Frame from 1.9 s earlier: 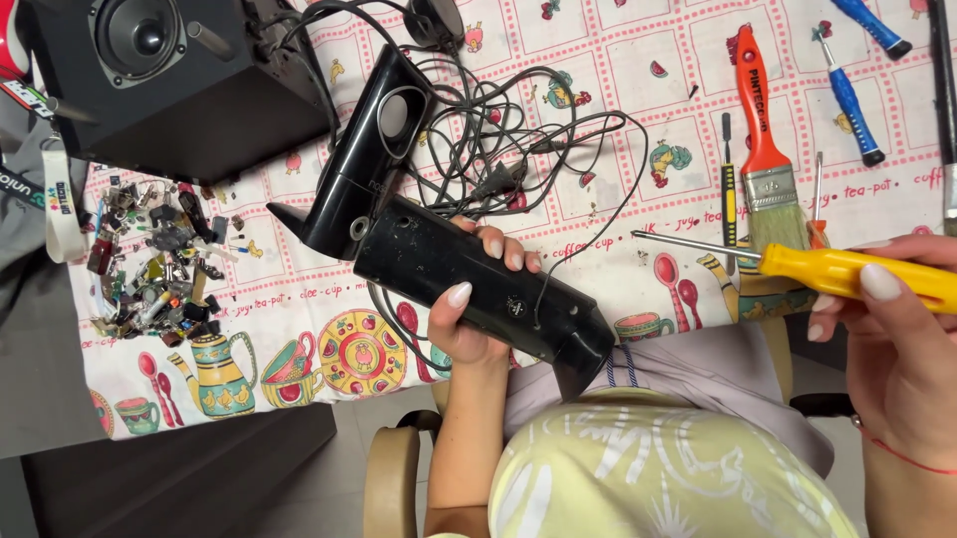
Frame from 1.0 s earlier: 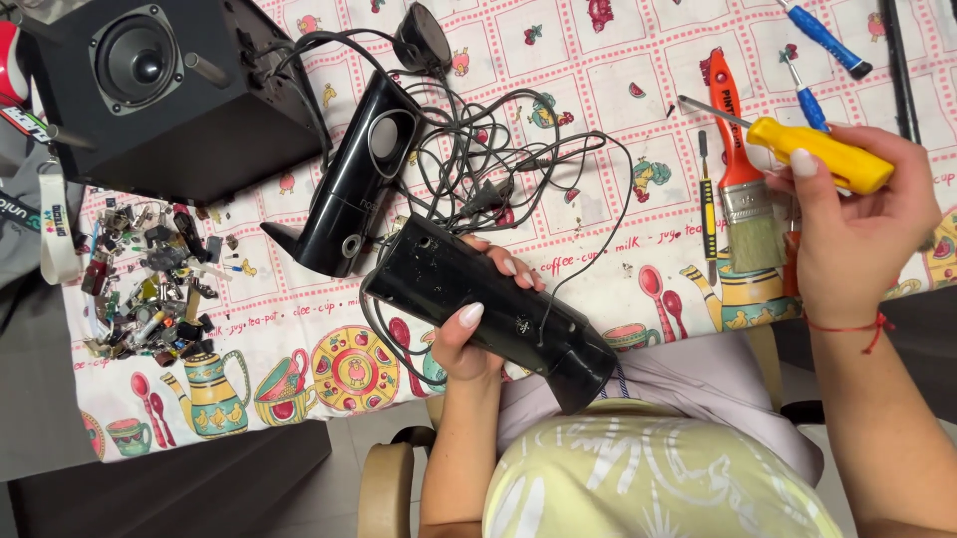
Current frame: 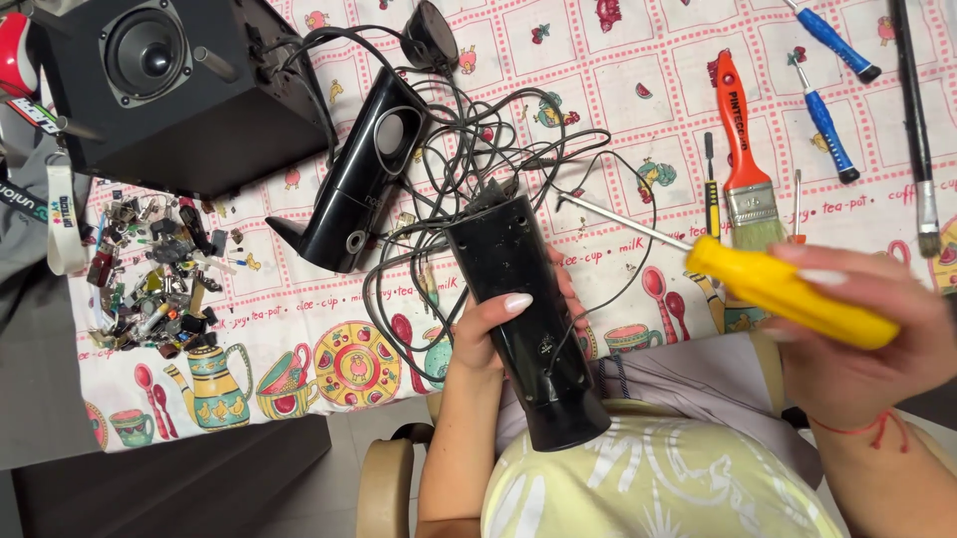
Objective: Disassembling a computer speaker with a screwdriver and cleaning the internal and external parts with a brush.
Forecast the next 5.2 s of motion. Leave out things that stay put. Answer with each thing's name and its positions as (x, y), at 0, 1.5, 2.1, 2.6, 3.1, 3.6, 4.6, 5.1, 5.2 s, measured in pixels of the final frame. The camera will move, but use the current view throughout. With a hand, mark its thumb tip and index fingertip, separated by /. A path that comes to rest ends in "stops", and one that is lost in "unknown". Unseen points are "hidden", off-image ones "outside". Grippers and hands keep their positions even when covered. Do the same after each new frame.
black satellite speaker: (523, 317) (537, 329) (548, 335) (564, 345) (572, 342) (574, 322) (546, 313) (506, 346) (503, 342)
yellow-handled screwdriver: (733, 269) (681, 322) (740, 312) (760, 308) (767, 314) (737, 310) (740, 317) (819, 359) (830, 375)
left hand: (522, 301)/(560, 258) (545, 313)/(571, 265) (560, 328)/(583, 277) (585, 348)/(602, 314) (605, 349)/(604, 230) (592, 348)/(605, 208) (557, 341)/(568, 209) (511, 354)/(562, 220) (503, 350)/(561, 217)
right hand: (764, 316)/(825, 281) (712, 383)/(744, 345) (803, 356)/(823, 312) (825, 347)/(825, 310) (814, 370)/(819, 318) (744, 338)/(766, 308) (792, 325)/(753, 309) (868, 414)/(842, 330) (844, 451)/(876, 356)

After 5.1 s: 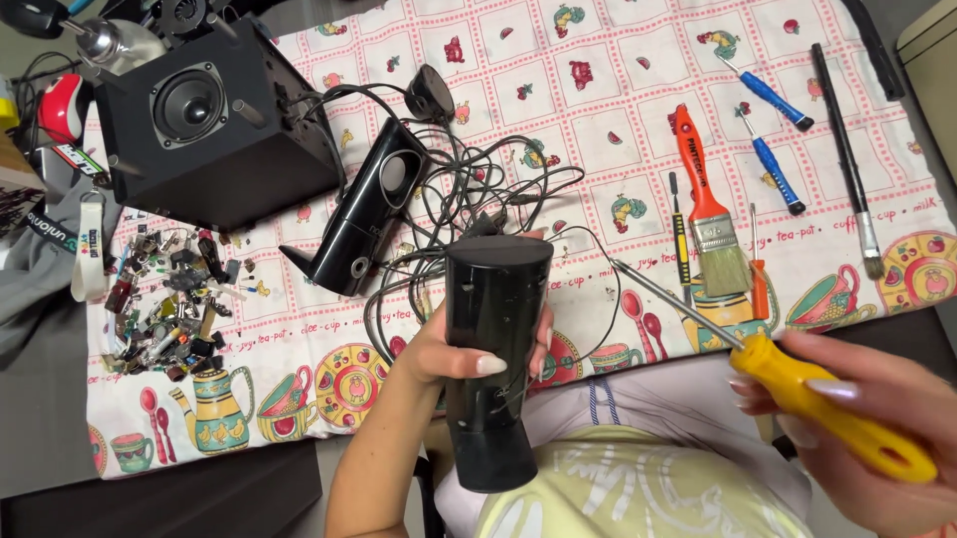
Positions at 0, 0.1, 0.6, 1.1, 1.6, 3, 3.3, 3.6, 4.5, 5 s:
black satellite speaker: (492, 356) (489, 352) (496, 354) (505, 349) (507, 346) (515, 354) (544, 357) (558, 400) (534, 344) (528, 356)
yellow-handled screwdriver: (778, 371) (775, 375) (731, 387) (725, 373) (702, 358) (728, 347) (735, 358) (737, 384) (730, 353) (718, 351)
left hand: (496, 361)/(540, 246) (488, 357)/(540, 244) (497, 362)/(549, 299) (519, 365)/(551, 255) (525, 363)/(545, 245) (537, 384)/(534, 252) (538, 406)/(532, 277) (559, 436)/(547, 325) (540, 401)/(512, 278) (547, 403)/(500, 291)
right hand: (823, 419)/(796, 344) (792, 443)/(811, 356) (751, 442)/(755, 356) (753, 448)/(786, 373) (781, 421)/(731, 391) (778, 379)/(808, 349) (779, 414)/(779, 345) (800, 354)/(721, 373) (796, 394)/(777, 339) (819, 380)/(742, 316)

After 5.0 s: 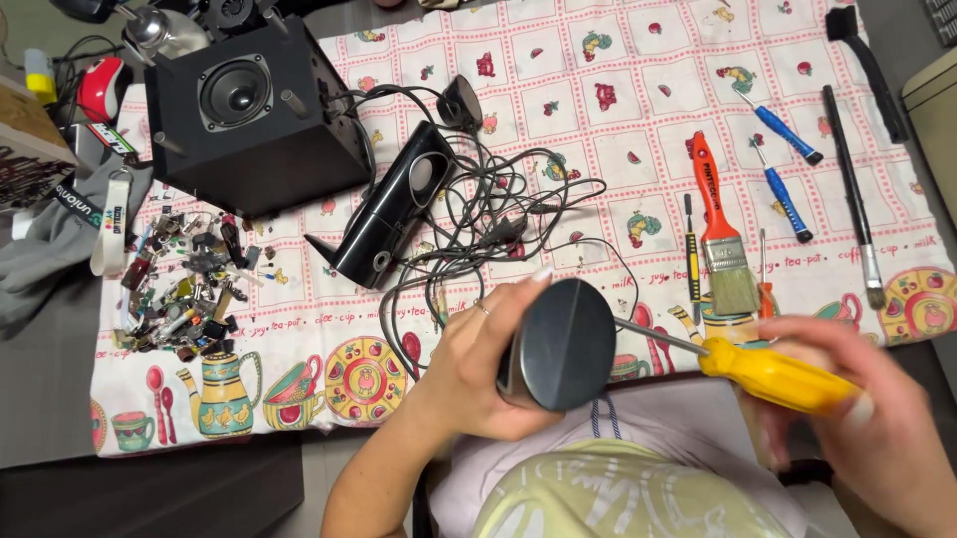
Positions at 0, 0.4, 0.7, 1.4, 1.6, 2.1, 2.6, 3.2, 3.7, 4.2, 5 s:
black satellite speaker: (556, 351) (552, 355) (562, 384) (506, 343) (499, 349) (501, 365) (513, 342) (554, 352) (598, 389) (598, 401) (583, 426)
yellow-handled screwdriver: (736, 362) (727, 373) (723, 397) (721, 424) (756, 429) (747, 438) (720, 424) (740, 388) (759, 426) (768, 438) (781, 449)
left hand: (570, 399)/(535, 285) (565, 415)/(537, 288) (552, 407)/(550, 311) (524, 365)/(539, 296) (506, 365)/(509, 238) (508, 395)/(547, 334) (537, 376)/(533, 250) (547, 404)/(556, 278) (593, 443)/(578, 321) (600, 451)/(580, 329) (586, 466)/(556, 344)
right hand: (836, 390)/(759, 331) (791, 413)/(782, 360) (750, 371)/(716, 405) (843, 507)/(815, 440) (870, 441)/(842, 374) (861, 438)/(832, 357) (818, 510)/(791, 424) (758, 436)/(758, 371) (760, 459)/(739, 430) (737, 490)/(738, 413) (754, 506)/(755, 424)

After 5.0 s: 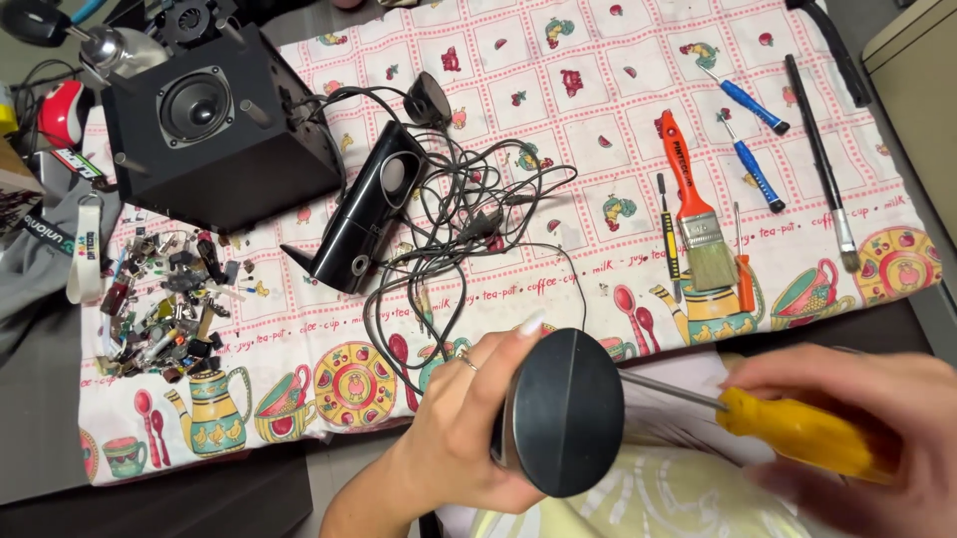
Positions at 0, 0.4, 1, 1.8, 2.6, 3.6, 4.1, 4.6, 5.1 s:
black satellite speaker: (559, 414) (561, 410) (557, 397) (565, 411) (543, 391) (538, 396) (427, 364) (435, 379) (453, 326)
yellow-handled screwdriver: (760, 418) (749, 410) (732, 398) (758, 416) (747, 397) (753, 423) (794, 455) (760, 406) (659, 371)
left hand: (567, 453)/(526, 334) (571, 452)/(530, 330) (579, 451)/(527, 325) (568, 466)/(539, 338) (556, 457)/(502, 321) (553, 445)/(513, 314) (421, 378)/(438, 223) (440, 408)/(506, 344) (357, 255)/(470, 206)
right hand: (738, 477)/(733, 396) (756, 448)/(744, 387) (728, 426)/(762, 385) (769, 444)/(790, 395) (725, 470)/(751, 350) (749, 413)/(696, 456) (805, 468)/(770, 423) (770, 425)/(742, 381) (623, 434)/(645, 399)

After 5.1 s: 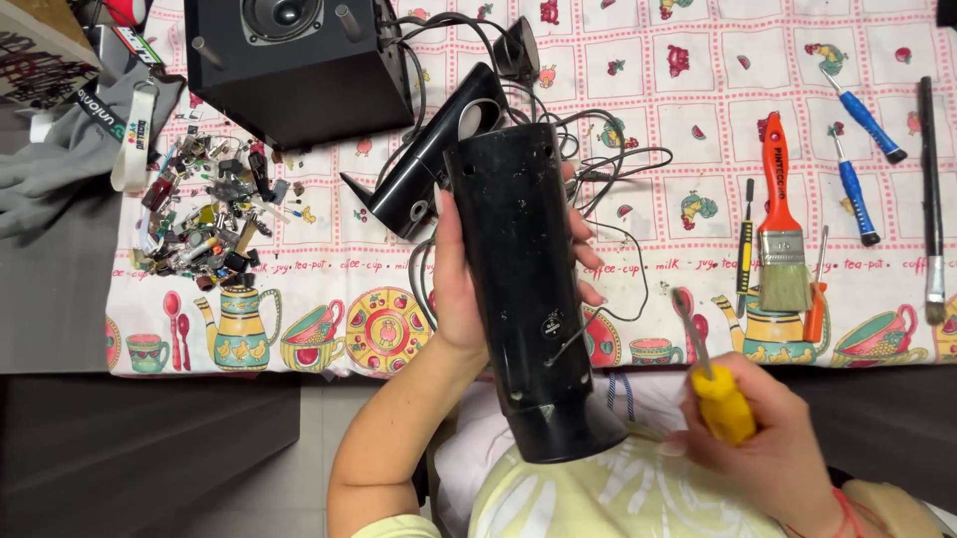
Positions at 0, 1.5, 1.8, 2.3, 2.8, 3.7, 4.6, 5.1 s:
black satellite speaker: (525, 291) (509, 265) (536, 271) (575, 287) (574, 286) (577, 280) (567, 267) (569, 252)
yellow-handled screwdriver: (713, 383) (709, 385) (686, 374) (676, 367) (675, 361) (667, 359) (657, 367) (643, 353)
left hand: (442, 195)/(570, 169) (430, 249)/(540, 195) (526, 277)/(557, 206) (577, 314)/(568, 206) (573, 314)/(566, 210) (576, 295)/(573, 208) (570, 264)/(584, 201) (582, 261)/(575, 213)
right hand: (659, 437)/(692, 407) (722, 416)/(718, 376) (699, 404)/(682, 366) (680, 385)/(670, 366) (683, 378)/(673, 356) (676, 384)/(661, 349) (658, 379)/(653, 380) (678, 375)/(650, 350)

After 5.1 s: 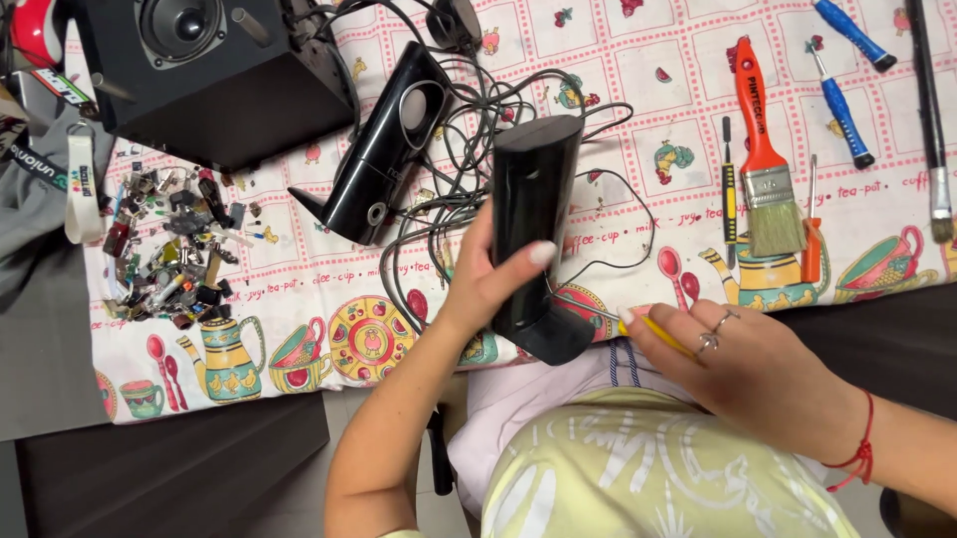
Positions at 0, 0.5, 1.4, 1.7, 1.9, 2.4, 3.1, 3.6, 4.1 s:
black satellite speaker: (534, 236) (521, 254) (512, 250) (518, 257) (527, 263) (515, 253) (510, 259) (464, 249) (470, 247)
yellow-handled screwdriver: (631, 326) (628, 332) (630, 332) (635, 333) (641, 331) (634, 332) (649, 334) (720, 337) (685, 346)
left hand: (546, 246)/(535, 191) (545, 288)/(533, 233) (539, 284)/(530, 243) (547, 293)/(531, 253) (557, 300)/(534, 239) (545, 289)/(528, 240) (540, 295)/(546, 270) (457, 267)/(508, 204) (473, 265)/(509, 203)
right hand: (670, 343)/(637, 323) (642, 358)/(627, 321) (686, 365)/(652, 347) (672, 367)/(654, 326) (678, 308)/(661, 366) (686, 373)/(657, 347) (683, 327)/(672, 360) (774, 342)/(729, 335) (738, 358)/(698, 339)

